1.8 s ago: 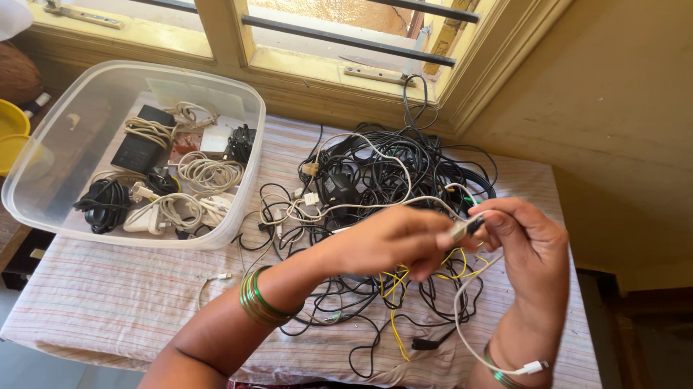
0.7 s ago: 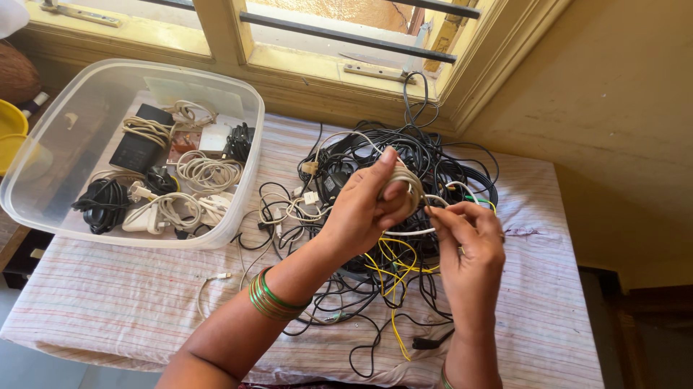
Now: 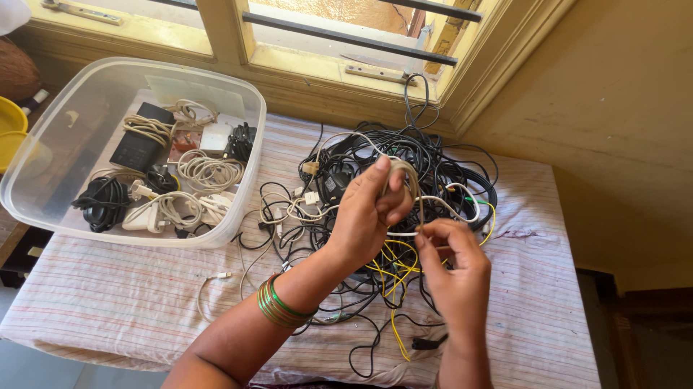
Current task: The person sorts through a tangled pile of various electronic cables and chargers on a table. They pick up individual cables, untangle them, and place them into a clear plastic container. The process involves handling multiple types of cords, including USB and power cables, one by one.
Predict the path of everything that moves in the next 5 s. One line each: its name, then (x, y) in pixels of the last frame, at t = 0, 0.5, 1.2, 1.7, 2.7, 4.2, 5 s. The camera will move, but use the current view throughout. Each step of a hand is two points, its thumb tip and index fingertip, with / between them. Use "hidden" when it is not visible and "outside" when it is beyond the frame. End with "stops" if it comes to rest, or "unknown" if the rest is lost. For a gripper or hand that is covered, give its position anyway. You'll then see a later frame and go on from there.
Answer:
white charging cable: (403, 178) (431, 217) (442, 224) (418, 225) (418, 223) (411, 236) (417, 244)
left hand: (379, 160)/(392, 188) (412, 189)/(400, 228) (424, 210)/(427, 228) (413, 201)/(410, 224) (418, 201)/(408, 207) (415, 211)/(414, 212) (423, 226)/(419, 232)
right hand: (422, 239)/(424, 231) (436, 237)/(443, 226) (443, 226)/(461, 215) (477, 209)/(492, 205) (417, 230)/(425, 215) (416, 219)/(425, 214) (459, 206)/(453, 207)

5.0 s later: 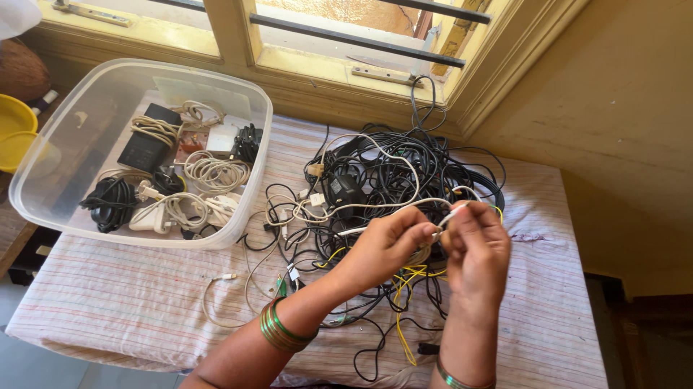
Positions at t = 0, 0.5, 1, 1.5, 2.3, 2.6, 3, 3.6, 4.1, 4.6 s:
white charging cable: (423, 246) (414, 242) (396, 224) (386, 222) (188, 142) (191, 141) (198, 139) (213, 135) stops
white USB cable with beige tape: (413, 171) (413, 171) (413, 171) (413, 171) (413, 171) (413, 171) (413, 171) (413, 171) (415, 164) (441, 132)
left hand: (429, 228)/(425, 234) (421, 217)/(428, 225) (410, 210)/(423, 218) (396, 205)/(410, 202) (186, 142)/(179, 143) (190, 149)/(192, 121) (174, 149)/(210, 118) (283, 152)/(292, 127) (318, 169)/(324, 140) (359, 158)/(367, 121)
right hand: (466, 209)/(460, 210) (429, 215)/(469, 182) (436, 222)/(458, 187) (440, 192)/(440, 188) (436, 196)/(484, 159) (505, 230)/(581, 199) (430, 193)/(441, 173) (423, 198)/(424, 191) stops

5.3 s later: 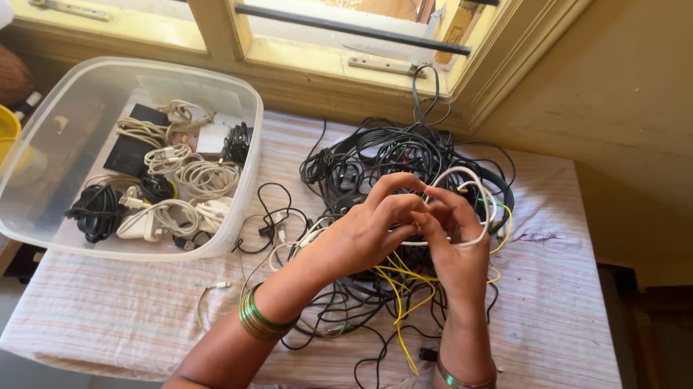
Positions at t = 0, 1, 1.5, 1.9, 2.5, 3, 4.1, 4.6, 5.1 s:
white USB cable with beige tape: (468, 184) (557, 212) (508, 197) (402, 137) (500, 189) (474, 206) (557, 206) (548, 224) (510, 241)
left hand: (415, 230)/(416, 200) (434, 229)/(451, 206) (325, 141)/(343, 157) (214, 111)/(230, 118) (425, 216)/(436, 229) (389, 172)/(413, 183) (417, 256)/(451, 242) (422, 179)/(435, 186) (419, 180)/(442, 187)
right hand: (420, 217)/(428, 192) (493, 225)/(504, 222) (668, 243)/(653, 240) unknown

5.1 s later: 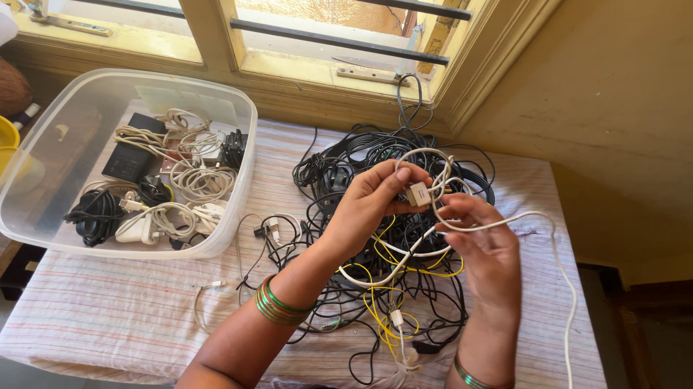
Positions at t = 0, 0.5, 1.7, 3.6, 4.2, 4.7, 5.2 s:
white USB cable with beige tape: (487, 224) (483, 205) (462, 215) (458, 201) (445, 182) (400, 192) (407, 223)
left hand: (404, 171)/(425, 178) (416, 200)/(421, 187) (377, 171)/(399, 178) (384, 194)/(398, 186) (393, 199)/(405, 204) (382, 186)/(396, 175) (391, 220)/(409, 238)
right hand: (454, 230)/(459, 201) (438, 185)/(439, 178) (410, 197)/(411, 193) (568, 199)/(571, 180) (426, 179)/(427, 173) (393, 223)/(396, 218) (417, 219)/(408, 209)

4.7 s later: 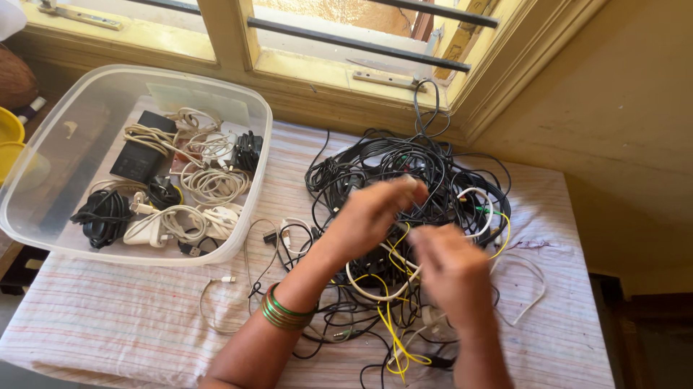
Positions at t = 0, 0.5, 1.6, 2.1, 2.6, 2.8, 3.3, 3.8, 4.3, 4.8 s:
white USB cable with beige tape: (422, 205) (431, 239) (437, 184) (461, 232) (475, 238) (493, 250) (446, 182) (441, 167) (445, 189) (438, 201)
left hand: (403, 198)/(418, 187) (416, 236)/(433, 254) (439, 203)/(440, 186) (458, 216)/(488, 235) (464, 244)/(461, 244) (482, 244)/(488, 274) (453, 201)/(446, 191) (427, 150)/(463, 157) (452, 205)/(440, 198) (422, 189)/(442, 203)
right hand: (413, 237)/(417, 232) (440, 234)/(430, 223) (436, 255)/(436, 252) (472, 223)/(459, 214) (498, 241)/(502, 237) (513, 242)/(503, 241) (514, 255)/(500, 257) (434, 229)/(432, 218) (481, 222)/(477, 211) (440, 213)/(438, 194)

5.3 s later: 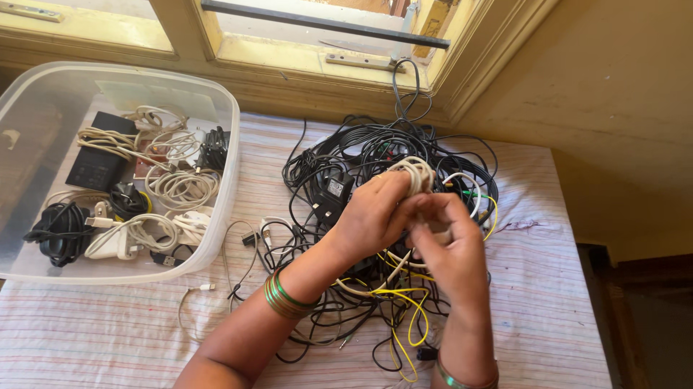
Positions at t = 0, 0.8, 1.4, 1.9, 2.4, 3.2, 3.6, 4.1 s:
white USB cable with beige tape: (414, 176) (427, 203) (412, 198) (402, 204) (400, 202) (399, 205) (396, 199) (397, 196)
left hand: (422, 198)/(420, 181) (419, 219)/(414, 204) (418, 217)/(416, 199) (395, 214)/(406, 215) (392, 208)/(401, 217) (393, 208)/(406, 216) (392, 202)/(405, 206) (392, 199)/(403, 198)
right hand: (413, 221)/(417, 206) (470, 197)/(475, 206) (418, 205)/(431, 200) (423, 202)/(426, 196) (409, 216)/(414, 198) (397, 219)/(408, 206) (399, 208)/(409, 198) (401, 206)/(404, 182)

